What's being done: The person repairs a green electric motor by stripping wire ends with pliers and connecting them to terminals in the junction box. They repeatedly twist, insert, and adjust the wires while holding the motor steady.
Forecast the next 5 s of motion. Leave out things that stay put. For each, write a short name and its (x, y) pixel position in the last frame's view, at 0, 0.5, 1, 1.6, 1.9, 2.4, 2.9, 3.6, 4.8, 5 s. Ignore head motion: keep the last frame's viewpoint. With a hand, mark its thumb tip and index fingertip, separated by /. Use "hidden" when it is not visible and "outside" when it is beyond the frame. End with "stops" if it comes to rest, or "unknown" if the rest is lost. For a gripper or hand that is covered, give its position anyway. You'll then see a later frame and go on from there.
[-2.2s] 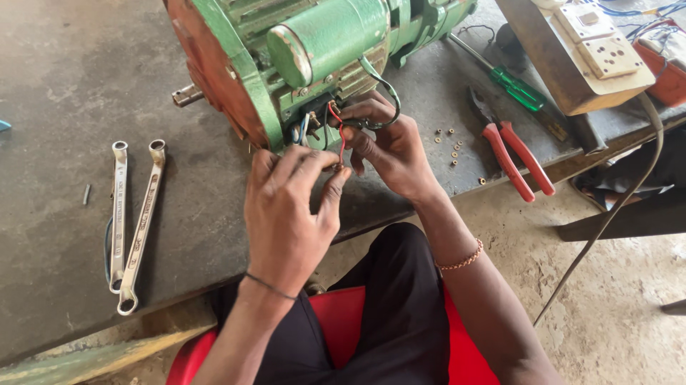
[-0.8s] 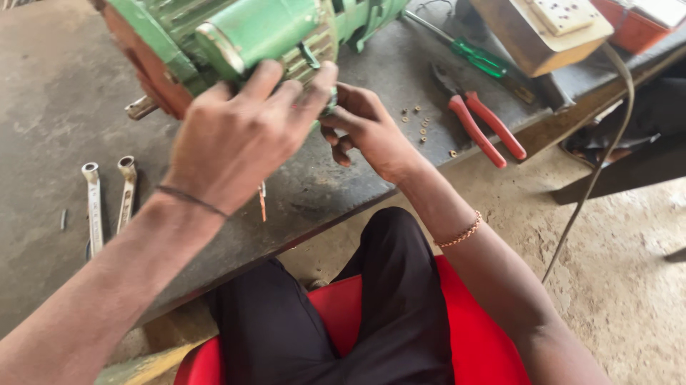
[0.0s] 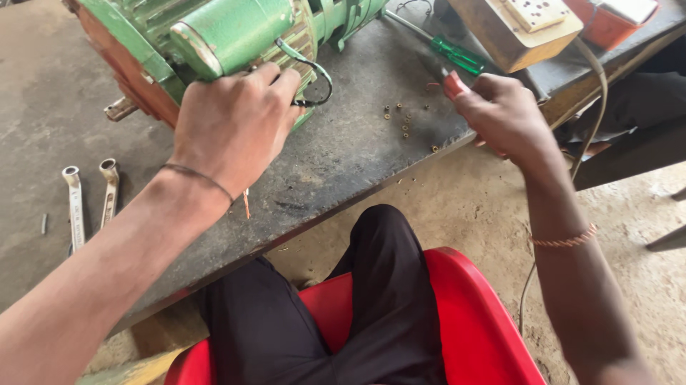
red-handled pliers: (463, 96) (338, 180) (303, 182) (294, 173) (292, 166) (295, 156) (307, 178) (316, 178) (323, 198) (323, 201)
green and black capacitor cable: (325, 75) (286, 66) (281, 66) (276, 72) (276, 72) (277, 75) (287, 74) (302, 78) stops
left hand: (296, 117)/(278, 89) (274, 84)/(272, 66) (271, 94)/(267, 67) (265, 110)/(255, 95) (267, 110)/(256, 96) (272, 112)/(262, 98) (282, 125)/(269, 96) (263, 120)/(277, 95) (266, 121)/(284, 98) (265, 121)/(283, 98)
right hand: (461, 97)/(462, 105) (358, 240)/(329, 169) (332, 232)/(287, 173) (295, 227)/(274, 163) (289, 225)/(283, 152) (282, 200)/(282, 163) (315, 179)/(291, 178) (331, 180)/(316, 188) (342, 216)/(328, 204) (343, 221)/(337, 230)

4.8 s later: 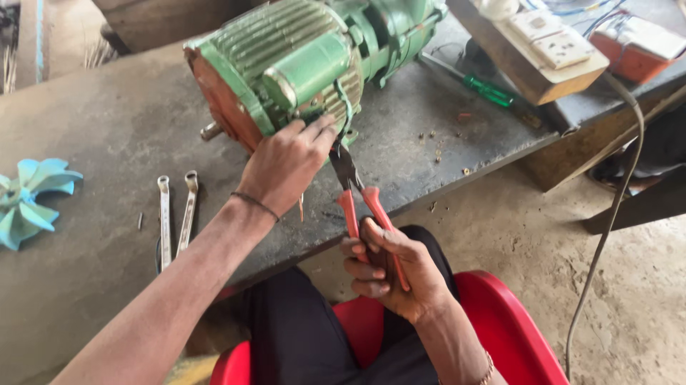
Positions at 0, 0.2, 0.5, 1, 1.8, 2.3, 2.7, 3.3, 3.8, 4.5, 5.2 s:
red-handled pliers: (362, 207) (362, 210) (367, 220) (433, 253) (411, 159) (400, 151) stops
green and black capacitor cable: (348, 108) (347, 108) (349, 108) (352, 107) (363, 103) stops
left hand: (314, 144)/(330, 125) (313, 143)/(330, 124) (315, 145)/(331, 125) (309, 136)/(326, 116) (335, 172)/(326, 160) (331, 194)/(335, 170) (330, 198)/(336, 173) (330, 196)/(331, 169) (326, 168)/(253, 131) (344, 181)/(334, 157) (341, 177)/(345, 160)
right hand: (378, 227)/(365, 216) (379, 231)/(372, 240) (386, 245)/(373, 242) (429, 287)/(414, 248) (409, 178)/(417, 145) (358, 160)/(345, 140) (351, 174)/(344, 152) (335, 152)/(339, 142) (331, 152)/(336, 142) (353, 172)/(349, 155) (350, 177)/(356, 149)

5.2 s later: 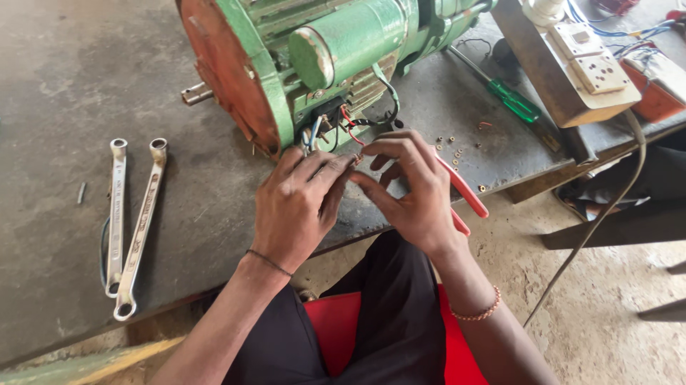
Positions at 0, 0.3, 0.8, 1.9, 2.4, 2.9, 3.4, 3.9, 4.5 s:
left hand: (342, 174)/(350, 156) (340, 177)/(349, 156) (334, 181)/(347, 162) (336, 180)/(347, 166) (337, 184)/(341, 168) (339, 183)/(342, 170) (345, 178)/(345, 166) stops
right hand: (353, 176)/(366, 145) (355, 174)/(363, 153) (366, 169)/(366, 157) (373, 179)/(360, 166) (352, 182)/(355, 168) (360, 178)/(363, 167) (373, 169)/(371, 160) (375, 154)/(369, 157) (369, 172)/(365, 155)

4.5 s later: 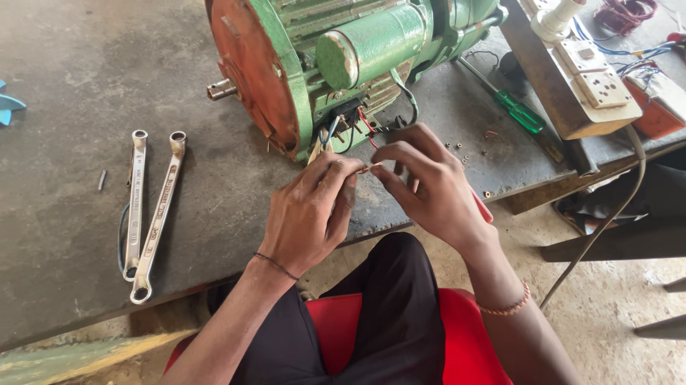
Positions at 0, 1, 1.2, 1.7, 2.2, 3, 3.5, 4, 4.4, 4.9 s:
red-handled pliers: (469, 196) (469, 196) (469, 196) (432, 174) (446, 165) (432, 204) (423, 238) (421, 243) (408, 218) (410, 201)
red motor wire: (370, 135) hidden hidden (378, 170) (378, 170) hidden hidden hidden hidden hidden
left hand: (347, 179)/(359, 165) (398, 130)/(427, 88) (394, 128)/(410, 107) (347, 168)/(393, 141) (357, 158)/(372, 153) (391, 133)/(387, 124) (387, 141)/(382, 134) (386, 146)/(382, 142) (388, 144)/(383, 139) (379, 146)/(386, 139)
right hand: (378, 173)/(375, 156) (432, 135)/(422, 127) (430, 141)/(422, 126) (427, 216)/(446, 182) (456, 180)/(455, 179) (453, 273)/(434, 192) (447, 306)/(418, 227) (417, 310)/(413, 231) (401, 284)/(398, 207) (403, 254)/(399, 199)

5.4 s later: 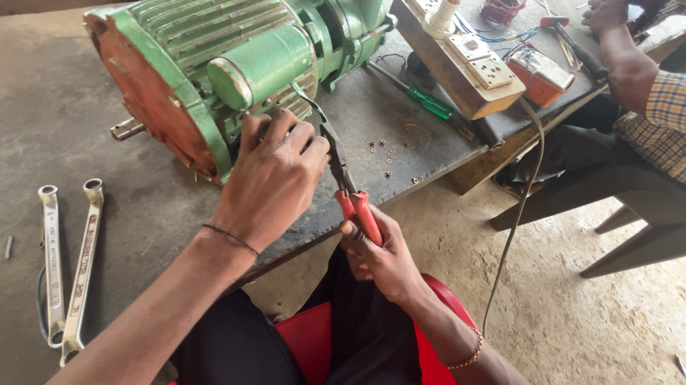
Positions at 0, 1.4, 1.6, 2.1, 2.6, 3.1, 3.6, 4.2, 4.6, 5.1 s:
red-handled pliers: (353, 201) (352, 203) (354, 208) (350, 202) (388, 195) (348, 133) (369, 135) (366, 205) (346, 198) (344, 200)
red motor wire: hidden (317, 155) (321, 164) (317, 162) (317, 161) (314, 146) (323, 143) (330, 137) (327, 138) (320, 135)
left hand: (318, 159)/(314, 154) (329, 188)/(308, 167) (336, 190)/(312, 159) (324, 169)/(303, 165) (296, 174)/(305, 163) (276, 161)/(305, 143) (294, 158)/(315, 139) (315, 148)/(316, 141) (311, 148)/(314, 142) (308, 153)/(303, 137)
right hand: (347, 224)/(338, 211) (359, 230)/(347, 216) (373, 247)/(357, 235) (363, 251)/(346, 231) (364, 222)/(366, 185) (313, 157)/(321, 136) (329, 151)/(329, 145) (353, 250)/(349, 193) (345, 248)/(330, 192) (354, 238)/(331, 208)

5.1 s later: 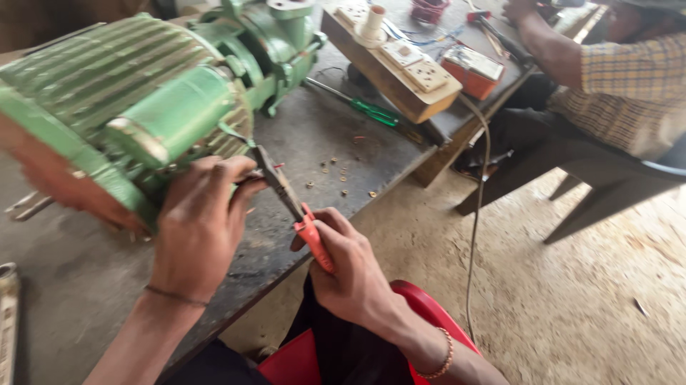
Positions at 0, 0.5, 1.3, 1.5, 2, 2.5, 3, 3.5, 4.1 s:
red-handled pliers: (307, 227) (296, 215) (312, 217) (316, 216) (343, 225) (318, 231) (319, 223) (312, 207) (337, 184)
red motor wire: (265, 169) (251, 179) (257, 184) (263, 182) (268, 180) (275, 175) (270, 179) (271, 177) (250, 191)
left hand: (259, 186)/(249, 172) (216, 185)/(234, 177) (282, 189)/(253, 197) (280, 182)/(245, 206) (264, 188)/(259, 190) (272, 186)/(270, 177) (307, 218)/(262, 199) (279, 185)/(257, 193) (271, 207)/(239, 182)
right hand: (324, 263)/(294, 237) (313, 254)/(290, 219) (328, 253)/(292, 226) (324, 260)/(292, 220) (346, 276)/(319, 219) (328, 281)/(295, 226) (332, 253)/(303, 236) (323, 259)/(294, 216) (340, 219)/(330, 182)

